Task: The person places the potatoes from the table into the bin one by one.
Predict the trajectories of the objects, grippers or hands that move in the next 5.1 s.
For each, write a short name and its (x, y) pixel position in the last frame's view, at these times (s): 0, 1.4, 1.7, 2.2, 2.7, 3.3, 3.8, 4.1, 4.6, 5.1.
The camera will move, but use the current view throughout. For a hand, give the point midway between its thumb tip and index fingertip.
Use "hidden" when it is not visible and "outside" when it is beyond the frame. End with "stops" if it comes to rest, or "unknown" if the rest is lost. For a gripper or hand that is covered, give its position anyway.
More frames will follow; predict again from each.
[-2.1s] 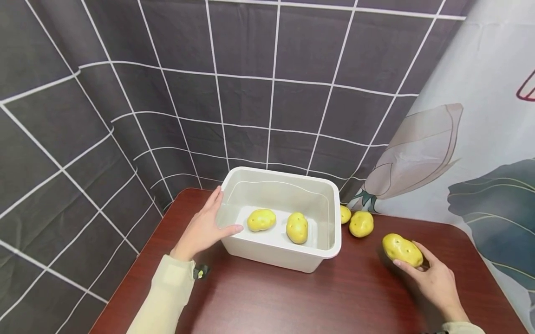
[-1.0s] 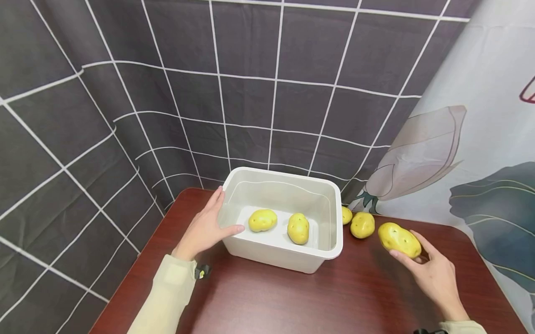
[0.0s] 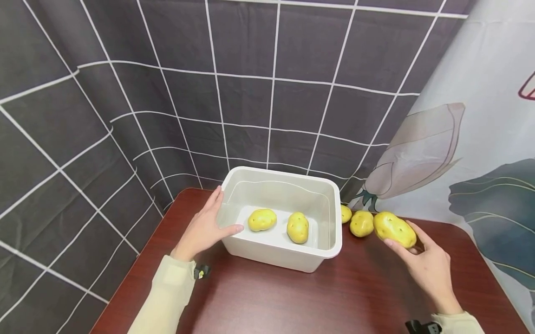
long yellow potato: (395, 229) (365, 216) (358, 214) (345, 212) (333, 213) (317, 213) (306, 216) (303, 218) (303, 223) (303, 225)
right hand: (401, 232) (373, 217) (366, 215) (352, 214) (340, 214) (324, 214) (312, 217) (309, 219) (305, 222) (305, 224)

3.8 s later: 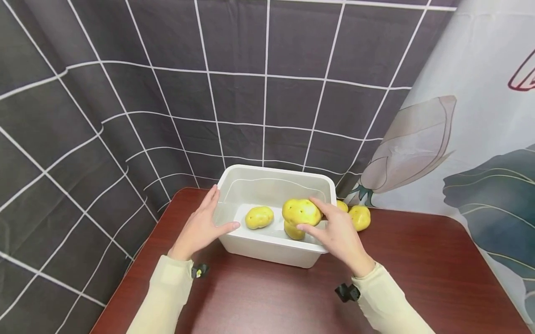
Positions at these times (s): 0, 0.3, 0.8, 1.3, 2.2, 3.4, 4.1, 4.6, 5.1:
long yellow potato: (302, 212) (299, 214) (299, 219) (299, 221) (292, 238) stops
right hand: (308, 213) (305, 216) (301, 219) (301, 221) (333, 203) (376, 205) (363, 214) stops

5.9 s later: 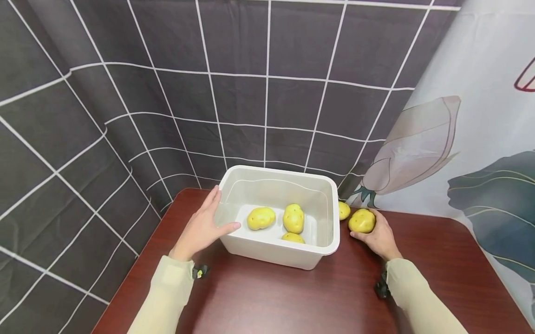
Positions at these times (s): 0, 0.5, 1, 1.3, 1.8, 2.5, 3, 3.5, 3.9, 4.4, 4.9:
plump yellow potato: (362, 221) (366, 221) (368, 219) (369, 219) (368, 216) (366, 211) (362, 207) (359, 203) (353, 201) (344, 201) (330, 203)
right hand: (366, 221) (370, 222) (374, 219) (374, 218) (373, 216) (370, 212) (365, 208) (363, 204) (356, 201) (347, 202) (334, 205)

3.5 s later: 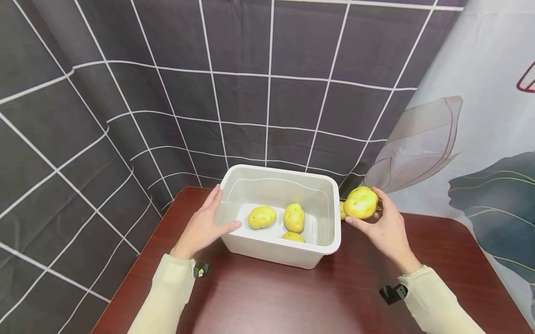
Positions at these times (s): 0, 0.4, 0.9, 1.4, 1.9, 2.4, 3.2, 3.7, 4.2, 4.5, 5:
plump yellow potato: (360, 202) (354, 200) (345, 200) (332, 203) (320, 208) (313, 209) (306, 222) stops
right hand: (364, 203) (358, 201) (349, 201) (335, 204) (323, 208) (315, 210) (314, 210) (338, 197) (358, 196) (360, 197) (353, 200)

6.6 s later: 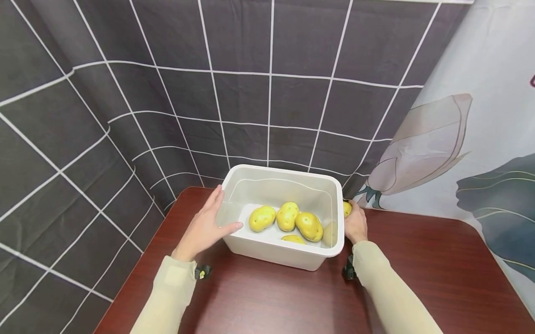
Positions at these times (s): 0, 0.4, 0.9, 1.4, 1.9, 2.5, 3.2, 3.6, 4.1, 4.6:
oval yellow potato: (346, 209) (348, 211) (351, 211) (354, 212) (357, 210) (364, 206) (369, 201) (365, 198) (354, 199) (342, 200)
right hand: (348, 207) (349, 208) (355, 210) (357, 210) (362, 209) (369, 203) (375, 198) (369, 196) (358, 198) (347, 200)

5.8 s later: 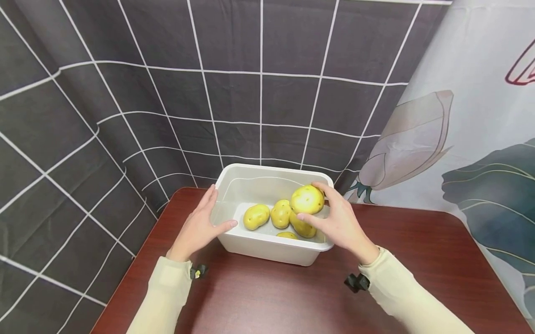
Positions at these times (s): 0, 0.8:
oval yellow potato: (307, 200) (297, 214)
right hand: (309, 201) (297, 214)

